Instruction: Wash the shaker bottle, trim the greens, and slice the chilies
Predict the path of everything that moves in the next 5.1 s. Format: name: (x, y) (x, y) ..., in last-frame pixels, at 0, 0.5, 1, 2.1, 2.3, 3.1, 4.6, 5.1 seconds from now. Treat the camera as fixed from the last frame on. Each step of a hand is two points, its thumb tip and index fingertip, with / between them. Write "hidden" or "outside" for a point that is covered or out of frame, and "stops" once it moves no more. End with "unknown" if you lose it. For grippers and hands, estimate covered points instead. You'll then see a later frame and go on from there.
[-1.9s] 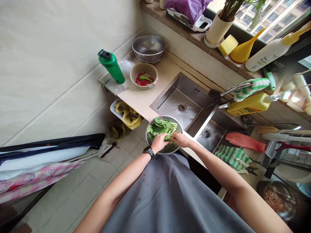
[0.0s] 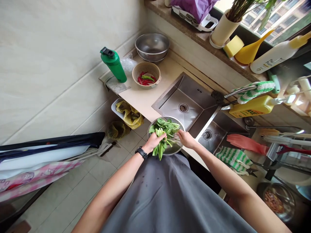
left hand: (167, 135)/(167, 137) (166, 143)/(165, 137) (173, 143)/(173, 141) unknown
right hand: (176, 134)/(178, 138) (172, 138)/(173, 140) (175, 142)/(179, 146) (123, 111)/(125, 116) (129, 109)/(131, 112) (172, 135)/(173, 131) (143, 112)/(144, 108) (177, 135)/(175, 134)

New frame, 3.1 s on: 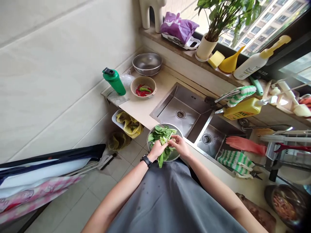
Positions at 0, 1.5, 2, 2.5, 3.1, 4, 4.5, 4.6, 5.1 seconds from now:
bunch of leafy greens: (163, 142) (159, 145) (160, 141) (161, 141) (160, 144) (160, 143) (159, 146) (158, 146) (157, 144)
left hand: (170, 142)/(170, 142) (167, 144)/(165, 143) (164, 143)/(163, 142) (164, 148)/(164, 147) (162, 145)/(162, 145) (163, 147)/(164, 147) (162, 146)/(161, 147) (162, 146)/(161, 146) (161, 144)/(159, 144)
right hand: (169, 140)/(171, 137) (141, 121)/(142, 117) (176, 141)/(174, 140) (176, 147)/(175, 148) (175, 149)/(174, 150) (174, 148)/(173, 151) (137, 127)/(135, 128) (133, 127)/(130, 127) (162, 137)/(162, 139)

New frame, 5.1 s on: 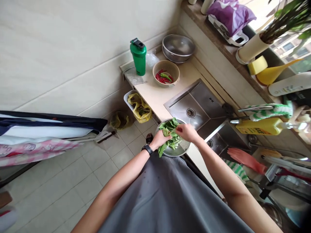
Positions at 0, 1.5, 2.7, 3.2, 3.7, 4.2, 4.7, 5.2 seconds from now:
bunch of leafy greens: (168, 135) (174, 134) (165, 138) (173, 137) (175, 137) (173, 133) (170, 135) (166, 140)
left hand: (172, 137)/(170, 137) (180, 142)/(175, 143) (167, 130)/(166, 137) (181, 134)/(180, 135) (183, 135)/(181, 135) (181, 136)/(178, 140) (175, 129)/(175, 133) (175, 134)/(171, 133)
right hand: (174, 131)/(174, 132) (180, 142)/(181, 146) (150, 111)/(148, 109) (173, 127)/(168, 125) (182, 131)/(180, 131) (181, 136)/(182, 138) (181, 122)/(180, 128) (150, 109)/(148, 107)

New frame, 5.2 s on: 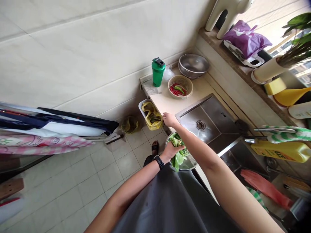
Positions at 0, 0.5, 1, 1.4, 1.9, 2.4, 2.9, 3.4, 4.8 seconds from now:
bunch of leafy greens: (177, 151) (185, 147) (187, 148) (186, 146) (184, 146) (190, 145) (194, 150) (196, 148) (201, 148)
perforated steel colander: (183, 151) (183, 151) (183, 151) (183, 151) (183, 151) (183, 151) (192, 149) (193, 145) (194, 146)
yellowish green leaf: hidden hidden hidden hidden hidden hidden hidden (202, 138) (208, 143)
left hand: (186, 146)/(182, 144) (184, 141)/(181, 141) (185, 151)/(182, 151) (185, 164)/(187, 165) (182, 157)/(181, 158) (196, 167)/(196, 162) (175, 147)/(172, 142) (176, 142)/(176, 143) (204, 151)/(201, 153)
right hand: (163, 118)/(161, 116) (191, 156)/(188, 157) (195, 151)/(193, 146) (192, 149)/(190, 146) (189, 155)/(188, 149) (200, 150)/(196, 143) (193, 148)/(192, 145) (201, 148)/(201, 142) (206, 148)/(204, 146)

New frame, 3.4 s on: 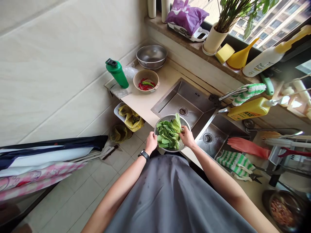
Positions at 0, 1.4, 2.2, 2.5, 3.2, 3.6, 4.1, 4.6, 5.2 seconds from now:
yellowish green leaf: (177, 123) (179, 126) (169, 138) (135, 127) hidden hidden hidden hidden hidden
left hand: (155, 135)/(156, 136) (176, 135)/(175, 137) (169, 133)/(169, 134) (135, 128)/(135, 126) (152, 136)/(151, 131) (157, 141)/(157, 138) (158, 142)/(157, 139) (160, 140)/(164, 137) (166, 138)/(166, 134)
right hand: (179, 132)/(178, 127) (176, 132)/(177, 130) (175, 137)/(165, 131) (176, 135)/(172, 129) (170, 144)/(169, 126) (173, 136)/(169, 126) (170, 141)/(168, 126) (175, 132)/(173, 126) (186, 130)/(184, 127)

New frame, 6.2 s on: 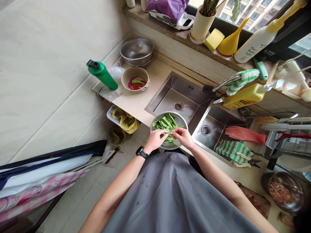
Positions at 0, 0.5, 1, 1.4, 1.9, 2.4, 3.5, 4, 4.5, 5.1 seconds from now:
left hand: (167, 135)/(169, 133) (169, 140)/(168, 143) (133, 138)/(137, 137) (120, 144)/(125, 142) (165, 138)/(169, 137) (170, 135)/(171, 130) (161, 135)/(162, 134) (160, 135)/(162, 135) (159, 137)/(161, 137) (171, 139)/(173, 136)
right hand: (172, 133)/(172, 134) (172, 140)/(176, 145) (141, 128)/(144, 130) (132, 119)/(132, 117) (181, 134)/(179, 133) (182, 128)/(180, 128) (176, 131)/(176, 129) (170, 131)/(170, 130) (169, 133)/(171, 134) (177, 135)/(178, 136)

